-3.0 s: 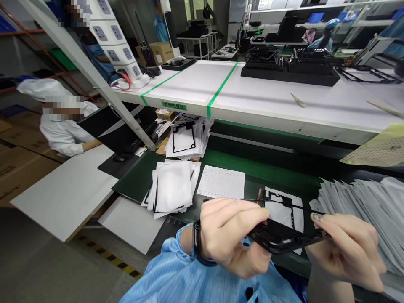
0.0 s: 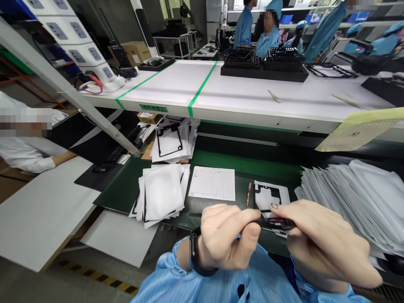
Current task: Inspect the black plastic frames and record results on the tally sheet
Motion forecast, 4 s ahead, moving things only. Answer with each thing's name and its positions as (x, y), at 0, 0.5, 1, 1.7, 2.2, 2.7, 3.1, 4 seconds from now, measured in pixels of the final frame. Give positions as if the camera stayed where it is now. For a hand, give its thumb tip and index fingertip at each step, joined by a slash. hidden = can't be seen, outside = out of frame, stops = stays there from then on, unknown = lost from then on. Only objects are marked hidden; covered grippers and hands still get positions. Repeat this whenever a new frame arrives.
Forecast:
black plastic frame: (273, 222) (265, 225) (250, 221) (263, 206) (262, 220) (249, 200) (269, 204) (264, 218)
left hand: (255, 222)/(259, 216) (248, 239)/(248, 237) (234, 233)/(227, 233) (193, 189)/(208, 184) (234, 236)/(236, 244) (207, 207)/(215, 234) (250, 268)/(236, 283) outside
right hand: (281, 217)/(264, 215) (276, 239)/(263, 236) (285, 233)/(270, 220) (290, 203)/(272, 203) (269, 231)/(255, 223) (277, 190)/(277, 174) (306, 145)/(296, 132) (280, 143)/(261, 144)

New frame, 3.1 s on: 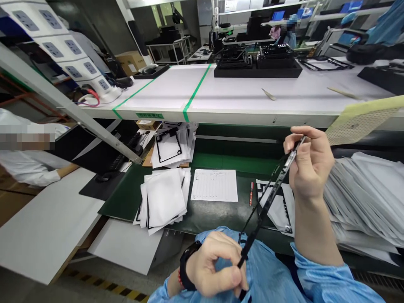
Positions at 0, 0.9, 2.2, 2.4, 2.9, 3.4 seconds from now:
black plastic frame: (265, 206) (261, 222) (255, 204) (254, 209) (237, 217) (230, 210)
left hand: (249, 275)/(236, 290) outside (190, 221)/(196, 227) (182, 218)/(192, 223) (182, 198)/(187, 207) (217, 163)/(212, 184)
right hand: (299, 144)/(289, 131) (272, 144)/(254, 145) (288, 194)/(306, 172) (284, 195)/(293, 176) (277, 222)/(268, 205) (233, 247)/(223, 246)

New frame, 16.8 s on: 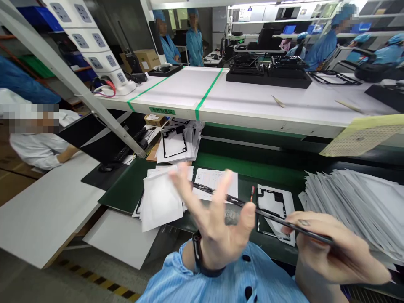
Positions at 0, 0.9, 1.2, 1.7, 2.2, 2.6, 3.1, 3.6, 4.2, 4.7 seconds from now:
black plastic frame: hidden (242, 213) (237, 206) (251, 210) (254, 184) (251, 198) (273, 216) (272, 220) (264, 224) (260, 227)
left hand: (248, 202)/(234, 175) (241, 230)/(245, 217) (262, 230)/(239, 208) (187, 207)/(202, 202) (227, 180)/(231, 163) (231, 200)/(231, 213) (198, 221)/(207, 238) (188, 219)/(202, 242) (260, 241)/(270, 221) unknown

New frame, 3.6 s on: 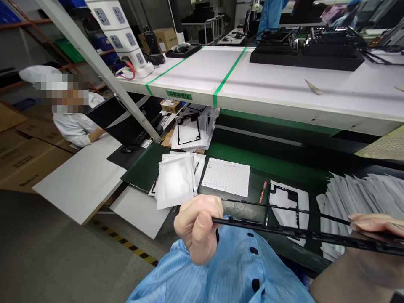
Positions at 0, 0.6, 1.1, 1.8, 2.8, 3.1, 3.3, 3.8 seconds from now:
black plastic frame: (297, 223) (289, 226) (283, 228) (282, 223) (263, 204) (272, 196) (271, 193) (269, 192)
left hand: (207, 208)/(218, 232) (286, 245)/(295, 224) unknown
right hand: (384, 241)/(364, 234) (311, 230)/(296, 232) (320, 252)/(285, 239) (322, 222)/(315, 211) (307, 206)/(284, 218) (327, 176)/(319, 185) (313, 165)/(316, 180) (287, 185)/(280, 174)

